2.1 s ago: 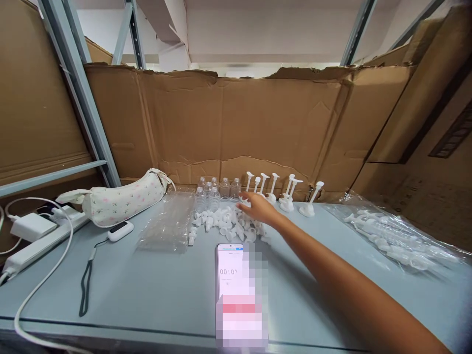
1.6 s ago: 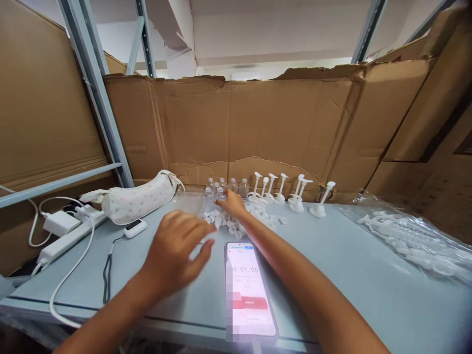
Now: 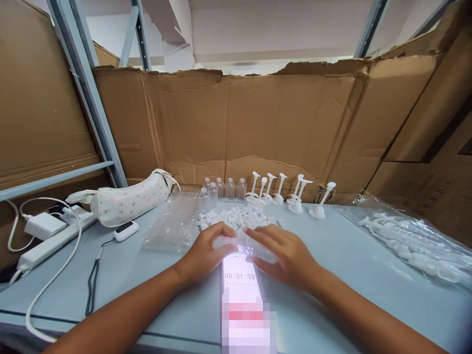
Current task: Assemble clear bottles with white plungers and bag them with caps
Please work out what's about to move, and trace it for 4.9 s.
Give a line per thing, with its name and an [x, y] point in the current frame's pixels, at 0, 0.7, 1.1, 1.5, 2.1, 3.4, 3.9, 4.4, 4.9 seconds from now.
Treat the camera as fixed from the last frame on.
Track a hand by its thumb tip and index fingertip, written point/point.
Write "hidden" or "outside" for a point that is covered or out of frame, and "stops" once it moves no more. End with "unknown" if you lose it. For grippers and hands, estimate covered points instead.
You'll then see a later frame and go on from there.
clear ribbed bottle: [254, 245] [254, 245] [252, 242] [251, 242] [250, 249] [238, 233] [237, 216] [241, 216] [244, 225]
white plunger: [262, 190] [262, 190] [262, 190] [262, 190] [262, 190] [261, 190] [277, 190] [278, 210] [278, 213]
white nozzle cap: [232, 243] [230, 239] hidden hidden hidden [217, 230] [211, 220] [211, 219] [211, 233]
left hand: [236, 246]/[233, 241] [233, 248]/[234, 231] [234, 248]/[238, 229] [234, 248]/[237, 231] [231, 245]/[235, 242] [223, 236]/[220, 230] [220, 221]/[219, 223] [222, 220]/[221, 216] [232, 234]/[233, 219]
right hand: [250, 255]/[244, 233] [249, 252]/[245, 231] [248, 253]/[244, 231] [248, 253]/[243, 231] [246, 256]/[241, 235] [258, 194]/[259, 199] [272, 189]/[267, 194] [274, 208]/[270, 211] [269, 214]/[264, 215]

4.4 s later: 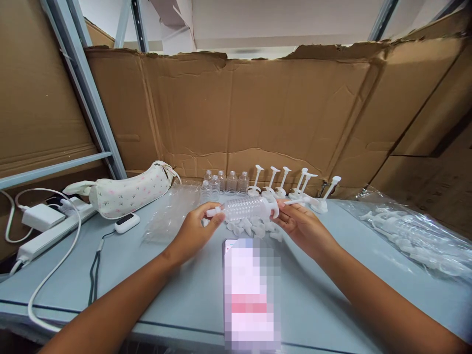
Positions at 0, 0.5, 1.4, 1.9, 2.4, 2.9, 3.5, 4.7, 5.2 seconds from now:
clear ribbed bottle: [246, 209] [248, 218] [246, 226] [242, 227] [240, 237] [239, 225] [242, 227] [260, 211] [263, 208]
white plunger: [284, 204] [284, 206] [280, 212] [279, 213] [276, 217] [271, 207] [276, 216] [294, 202] [299, 204]
white nozzle cap: [214, 212] [215, 227] [219, 241] hidden hidden hidden hidden [229, 217] [232, 210]
clear plastic bag: [169, 214] [169, 214] [169, 214] [169, 214] [169, 214] [169, 214] [169, 214] [154, 182] hidden
left hand: [226, 213]/[224, 209] [237, 227]/[237, 212] [229, 239]/[243, 220] [231, 245]/[235, 205] [241, 254]/[245, 220] [237, 240]/[237, 211] [233, 237]/[232, 211] [142, 178]/[144, 171] unknown
right hand: [279, 201]/[276, 204] [275, 207]/[269, 208] [269, 213]/[267, 215] [267, 215]/[267, 216] [265, 220]/[262, 222] [271, 215]/[266, 202] [267, 217]/[265, 221] [285, 203]/[286, 210] [291, 201]/[292, 211]

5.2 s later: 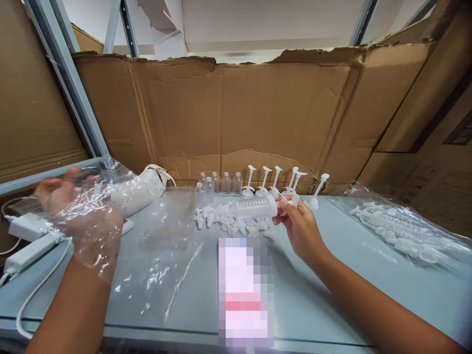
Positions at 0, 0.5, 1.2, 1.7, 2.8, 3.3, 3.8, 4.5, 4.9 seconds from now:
clear ribbed bottle: [254, 207] [255, 212] [243, 232] [226, 270] [249, 310] [288, 267] [287, 233] [274, 241] [276, 241]
white plunger: [286, 203] [284, 203] [265, 209] [237, 241] [254, 257] [269, 230] [268, 204] [257, 215] [259, 216]
white nozzle cap: [225, 210] [222, 222] [215, 256] hidden hidden hidden hidden [298, 268] [305, 265]
clear plastic bag: hidden hidden [174, 289] [201, 288] [257, 258] [284, 262] [284, 230] [262, 228] [263, 236]
right hand: [280, 200]/[282, 210] [278, 202]/[279, 211] [262, 210]/[260, 214] [250, 235]/[248, 229] [293, 339]/[226, 248] [296, 225]/[255, 237] [284, 210]/[252, 213] [261, 216]/[256, 219] [260, 221]/[258, 226]

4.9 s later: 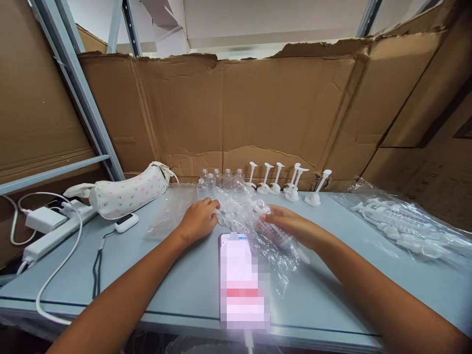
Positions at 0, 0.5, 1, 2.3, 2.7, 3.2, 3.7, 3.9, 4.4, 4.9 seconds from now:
clear ribbed bottle: [274, 234] [273, 240] hidden [274, 221] [271, 214] [271, 218] stops
white plunger: [258, 210] [256, 222] hidden [263, 198] [264, 192] [265, 195] stops
clear plastic bag: [262, 229] [263, 241] [261, 235] [258, 204] [262, 203] [263, 206] stops
handful of white caps: [220, 209] [218, 201] [217, 201] [282, 236] [277, 246] [277, 244] [274, 245] [274, 246] stops
left hand: [212, 213]/[218, 209] [215, 203]/[223, 201] [212, 205]/[218, 197] [212, 207]/[216, 201] [220, 224]/[227, 222] [225, 225]/[229, 224] [217, 215]/[221, 213] [222, 212]/[225, 210] [221, 222]/[223, 218] [221, 221]/[230, 216]
right hand: [260, 215]/[258, 220] [257, 233]/[256, 235] unknown

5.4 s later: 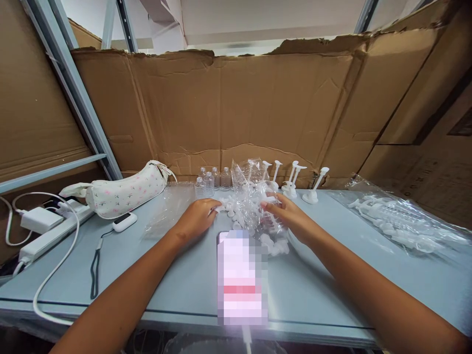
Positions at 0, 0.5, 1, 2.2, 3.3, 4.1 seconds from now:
clear ribbed bottle: [270, 218] [268, 236] [269, 239] [269, 224] [269, 240] hidden
white plunger: [262, 196] [251, 213] [253, 217] [257, 203] [251, 216] hidden
clear plastic bag: [260, 206] [258, 229] [259, 234] [259, 217] [260, 235] hidden
handful of white caps: [275, 245] [284, 264] [286, 268] [280, 253] [285, 268] hidden
handful of white caps: [220, 207] [214, 187] [213, 199] [253, 232] hidden hidden
handful of white caps: hidden hidden hidden [217, 206] [203, 185] hidden
left hand: [215, 211]/[223, 206] [203, 196]/[216, 191] [202, 202]/[218, 198] [210, 211]/[217, 205] [203, 186]/[203, 182] [223, 207]/[211, 178]
right hand: [261, 202]/[261, 196] [251, 221]/[248, 216] [251, 228]/[246, 223] [256, 208]/[255, 200] [250, 223]/[246, 219] unknown

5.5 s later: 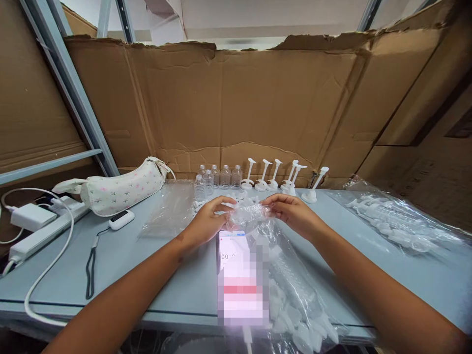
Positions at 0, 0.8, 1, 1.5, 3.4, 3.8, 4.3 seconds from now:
clear plastic bag: [280, 272] [286, 274] [287, 271] [280, 264] [383, 223] [401, 220] [401, 220]
handful of white caps: [306, 329] [307, 326] [303, 316] [299, 304] [390, 241] hidden hidden
left hand: [235, 215]/[237, 204] [237, 221]/[247, 215] [232, 219]/[245, 209] [227, 216]/[241, 207] [226, 217]/[233, 216] [216, 217]/[218, 216] [219, 220]/[228, 214]
right hand: [268, 204]/[265, 204] [268, 201]/[262, 198] [267, 202]/[259, 192] [267, 204]/[262, 200] [384, 192]/[388, 193] [302, 171]/[300, 171] [239, 184]/[240, 168]

